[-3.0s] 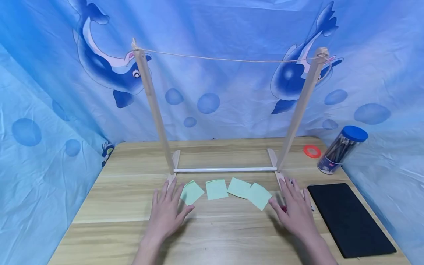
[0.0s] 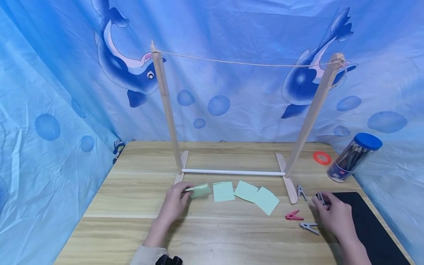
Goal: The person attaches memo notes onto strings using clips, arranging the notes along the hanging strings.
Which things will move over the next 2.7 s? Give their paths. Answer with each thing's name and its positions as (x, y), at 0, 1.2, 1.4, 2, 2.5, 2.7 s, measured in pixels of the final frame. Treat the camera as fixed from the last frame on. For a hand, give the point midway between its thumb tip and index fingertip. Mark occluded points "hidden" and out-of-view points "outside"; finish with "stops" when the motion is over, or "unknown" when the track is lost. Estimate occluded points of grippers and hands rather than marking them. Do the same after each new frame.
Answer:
green memo note: (199, 191) (199, 167) (199, 160) (196, 141) (198, 131) (197, 119)
gray clothespin: (321, 199) (296, 159) (291, 151) (273, 129) (256, 111) (248, 94)
left hand: (188, 192) (184, 166) (183, 160) (183, 145) (184, 132) (182, 119)
right hand: (315, 198) (292, 163) (287, 154) (270, 128) (253, 107) (245, 89)

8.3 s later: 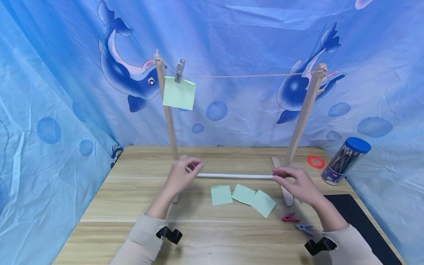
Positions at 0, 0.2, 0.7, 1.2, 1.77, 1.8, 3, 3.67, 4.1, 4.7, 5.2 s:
green memo note: (221, 194) (221, 194) (222, 194) (219, 190) (218, 197) (218, 196) (223, 184) (261, 206) (262, 202) (236, 163) (225, 145)
pale gray clothespin: (305, 229) (305, 229) (305, 229) (305, 229) (304, 227) (304, 227) (303, 196) (296, 194) (297, 194) (291, 182) (283, 160)
left hand: (199, 166) (209, 180) (213, 190) (213, 192) (217, 193) (217, 194) (210, 187) (253, 214) (252, 205) (227, 167) (222, 156)
right hand: (271, 177) (278, 187) (294, 209) (299, 227) (306, 232) (307, 233) (305, 198) (300, 195) (300, 193) (296, 182) (288, 160)

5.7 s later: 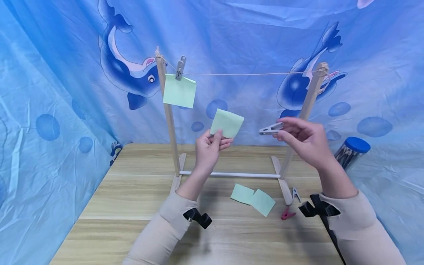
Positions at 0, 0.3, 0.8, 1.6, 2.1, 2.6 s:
green memo note: (227, 124) (226, 120) (226, 109) (217, 98) stops
pale gray clothespin: (271, 130) (261, 109) (251, 69) (222, 62) (218, 69) (216, 76)
left hand: (221, 130) (220, 126) (215, 114) (204, 104) stops
right hand: (277, 128) (266, 107) (253, 66) (219, 47) (215, 54) (211, 62)

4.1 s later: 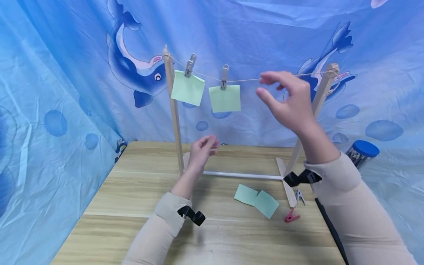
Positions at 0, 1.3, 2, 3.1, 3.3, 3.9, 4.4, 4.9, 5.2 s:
green memo note: (246, 194) (246, 193) (244, 190) (236, 173) (236, 169) (245, 154) (252, 146) (264, 129) (266, 122)
red clothespin: (291, 216) (291, 216) (293, 216) (305, 191) (303, 189) (301, 166) (299, 149) (305, 114) (306, 90)
left hand: (213, 137) (237, 201) (235, 190) (225, 175) (225, 169) (231, 154) (238, 145) (247, 134) (248, 128)
right hand: (256, 81) (282, 194) (295, 222) (307, 194) (306, 188) (304, 165) (302, 146) (306, 111) (304, 86)

